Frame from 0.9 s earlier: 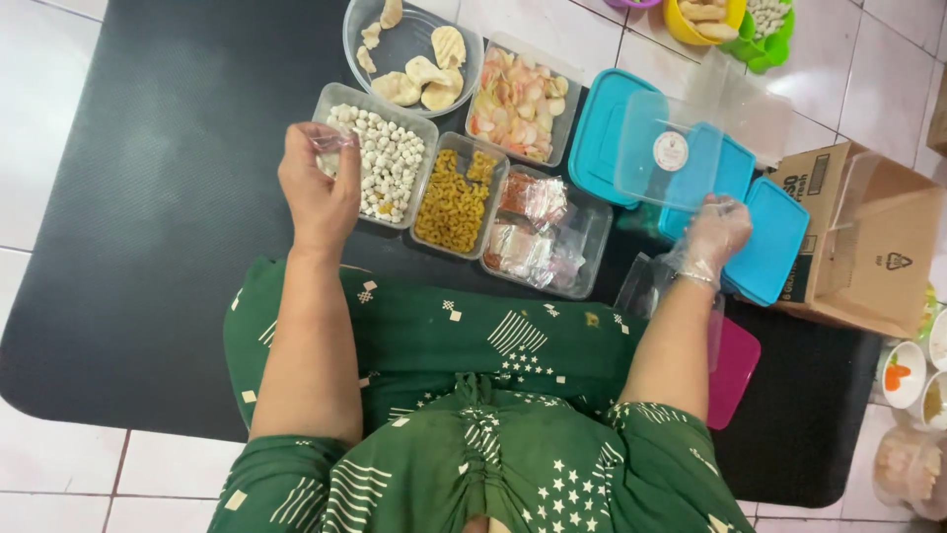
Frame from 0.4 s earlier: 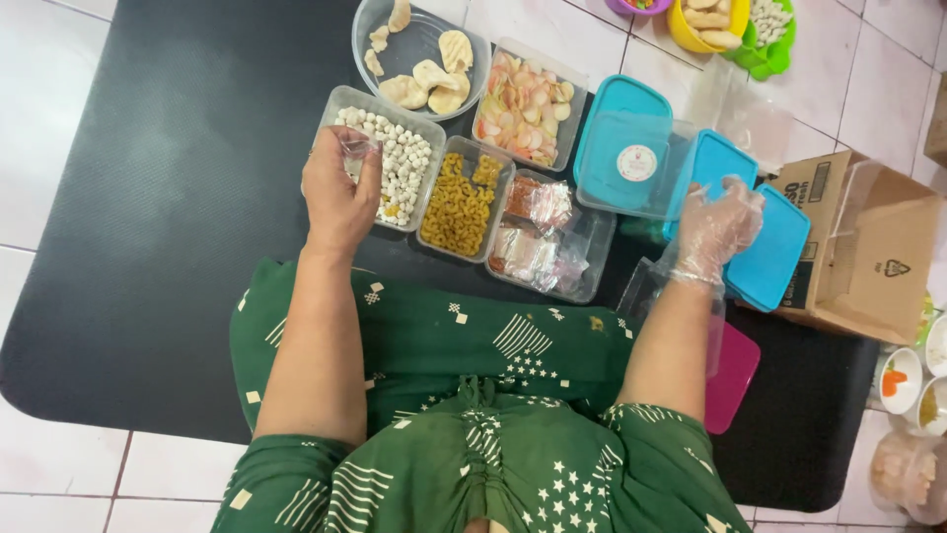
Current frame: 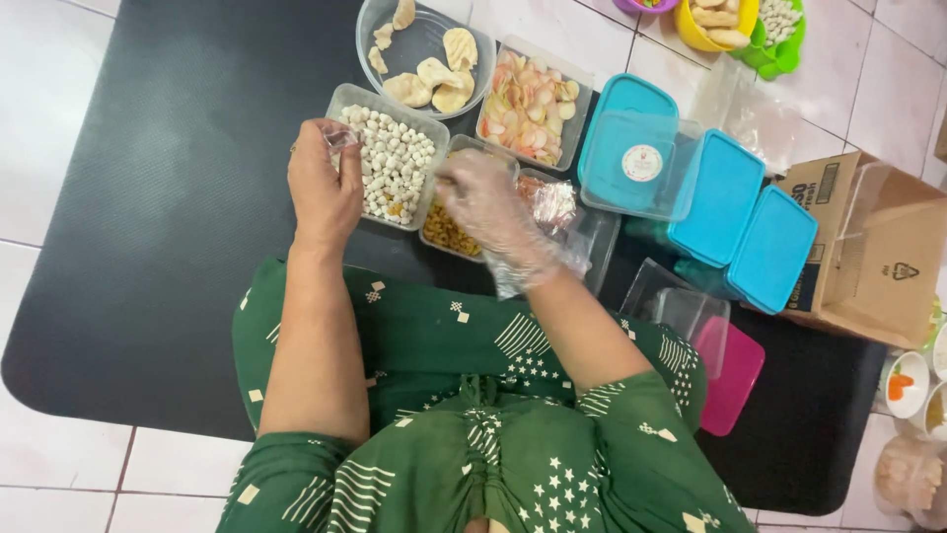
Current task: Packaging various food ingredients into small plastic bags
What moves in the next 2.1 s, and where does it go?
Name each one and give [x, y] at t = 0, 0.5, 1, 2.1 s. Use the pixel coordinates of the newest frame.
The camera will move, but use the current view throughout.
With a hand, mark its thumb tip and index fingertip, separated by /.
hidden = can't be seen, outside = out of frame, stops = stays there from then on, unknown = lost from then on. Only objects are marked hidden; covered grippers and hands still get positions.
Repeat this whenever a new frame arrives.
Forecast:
small clear plastic bag: [340, 141] [340, 139] [340, 138] [369, 147]
left hand: [349, 139]/[341, 134] [348, 140]/[342, 138] [349, 140]/[344, 141] [373, 154]/[368, 148]
right hand: [436, 187]/[434, 173] [380, 171]/[380, 168] [377, 173]/[362, 146] [393, 143]/[393, 135]

